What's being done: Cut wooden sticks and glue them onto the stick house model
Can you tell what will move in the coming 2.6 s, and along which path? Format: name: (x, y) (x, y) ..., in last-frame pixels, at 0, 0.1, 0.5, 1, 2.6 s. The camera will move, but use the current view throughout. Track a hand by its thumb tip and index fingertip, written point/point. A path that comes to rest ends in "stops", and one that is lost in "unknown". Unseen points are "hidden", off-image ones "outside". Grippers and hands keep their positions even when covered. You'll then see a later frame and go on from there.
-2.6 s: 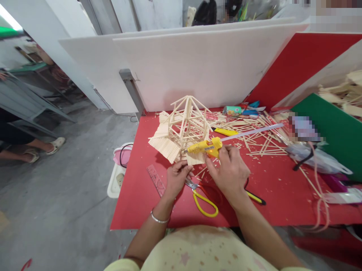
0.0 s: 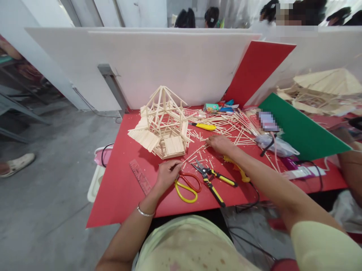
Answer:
black and yellow cutting pliers: (210, 178) (210, 178) (210, 178) (210, 178) (191, 204)
thin wooden stick: hidden hidden hidden (185, 175) (175, 196)
left hand: (181, 165)/(184, 166) (182, 165)/(185, 166) (183, 166)/(186, 167) (188, 178)/(192, 177) (180, 197)/(184, 194)
right hand: (211, 144)/(210, 145) (211, 144)/(210, 145) (213, 145)/(210, 145) (198, 190)/(196, 179) (193, 215)/(187, 196)

